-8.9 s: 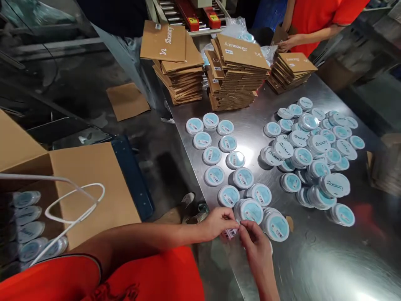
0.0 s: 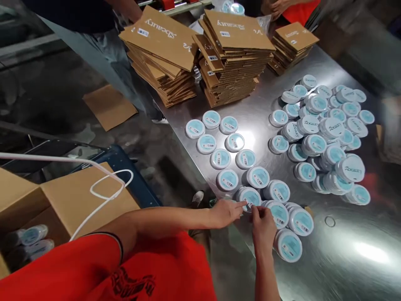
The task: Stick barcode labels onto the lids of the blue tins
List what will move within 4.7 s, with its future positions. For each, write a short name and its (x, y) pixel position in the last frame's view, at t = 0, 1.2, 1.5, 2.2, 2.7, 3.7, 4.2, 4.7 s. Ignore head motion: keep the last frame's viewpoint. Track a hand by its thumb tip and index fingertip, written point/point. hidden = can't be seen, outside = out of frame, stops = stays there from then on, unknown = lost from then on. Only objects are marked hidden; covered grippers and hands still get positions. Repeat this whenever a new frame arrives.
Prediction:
barcode label strip: hidden hidden (243, 218) (270, 269) hidden hidden (271, 262) (296, 290)
left hand: (239, 217)/(240, 221) (235, 217)/(242, 216) (249, 214)/(246, 216) (279, 268)/(269, 265) (280, 268)/(276, 265) (266, 262)/(274, 257) (281, 258)/(272, 259) (311, 287)/(290, 264)
right hand: (254, 205)/(254, 211) (250, 218)/(256, 209) (259, 218)/(262, 210) (281, 273)/(275, 268) (297, 255)/(298, 263) unknown

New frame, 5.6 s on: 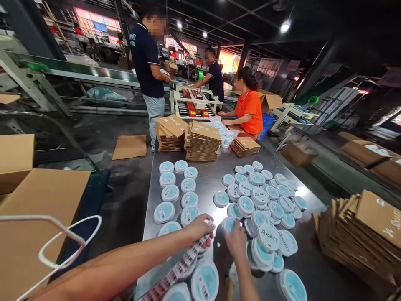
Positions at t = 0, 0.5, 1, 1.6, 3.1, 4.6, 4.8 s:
barcode label strip: (182, 268) (166, 260) (127, 233) hidden hidden (157, 230) (158, 232)
round blue tin: (230, 226) (215, 207) (144, 215) (150, 211) (173, 240) hidden hidden
round blue tin: hidden (235, 212) (211, 220) (171, 232) hidden hidden hidden
left hand: (219, 228)/(215, 224) (212, 213)/(204, 216) (142, 221)/(138, 220) (153, 203)/(161, 206) unknown
right hand: (226, 228)/(236, 218) (240, 201)/(251, 198) unknown

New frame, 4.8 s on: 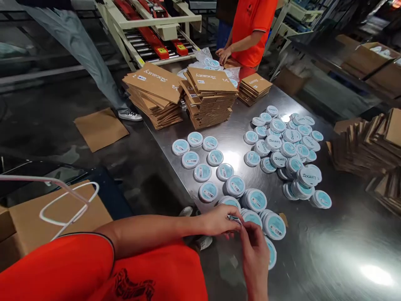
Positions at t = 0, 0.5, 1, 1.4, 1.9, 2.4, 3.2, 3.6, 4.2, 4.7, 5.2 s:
barcode label strip: (234, 220) (240, 226) hidden hidden hidden (230, 225) (222, 231) (213, 229) (225, 217) stops
left hand: (242, 230)/(241, 223) (252, 225)/(243, 224) unknown
right hand: (243, 224)/(241, 227) (272, 211)/(270, 216) (260, 202)/(262, 209) (260, 202)/(262, 209) (265, 207)/(267, 207) (246, 216)/(244, 215) (229, 230)/(227, 232) (234, 219)/(233, 226) (230, 212)/(230, 222) (231, 213)/(233, 221) (238, 204)/(240, 212)

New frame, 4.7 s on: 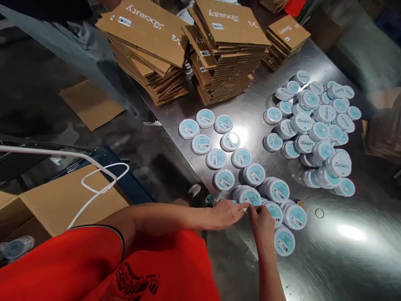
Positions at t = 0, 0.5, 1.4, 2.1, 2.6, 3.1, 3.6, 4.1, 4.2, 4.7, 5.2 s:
barcode label strip: (244, 209) (243, 211) (204, 195) (200, 176) (193, 172) (211, 184) (190, 171) (172, 155) (173, 160) (213, 187) (191, 176)
round blue tin: (224, 180) (224, 180) (221, 180) (241, 158) (231, 161) (302, 189) hidden hidden hidden hidden hidden
round blue tin: (241, 158) (241, 158) (241, 158) (241, 162) (231, 165) (298, 191) hidden hidden hidden hidden hidden
round blue tin: (216, 159) (216, 159) (216, 159) (216, 159) (231, 169) (294, 192) hidden hidden hidden hidden hidden
round blue tin: (230, 141) (230, 141) (230, 141) (230, 141) (230, 141) (230, 141) (226, 142) (198, 140) (206, 149) (282, 217) hidden
round blue tin: (201, 144) (201, 144) (201, 144) (201, 144) (201, 144) (201, 144) (201, 144) (195, 147) (204, 155) (276, 217) hidden
left hand: (237, 217)/(241, 220) (242, 222)/(239, 223) (211, 189)/(209, 192) (205, 170)/(200, 173) (199, 166)/(195, 169) (217, 180)/(212, 181) (196, 161)/(192, 165) (177, 149)/(175, 153) (179, 152)/(177, 156) (221, 183)/(215, 184) (200, 169)/(196, 173)
right hand: (251, 205)/(253, 213) (260, 197)/(261, 204) (218, 182)/(228, 169) (234, 162)/(247, 147) (226, 166)/(242, 147) (283, 188)/(307, 179) (221, 143)/(235, 131) (195, 151)/(203, 132) (202, 158)/(213, 137) (257, 210)/(292, 200) (207, 141)/(217, 120)

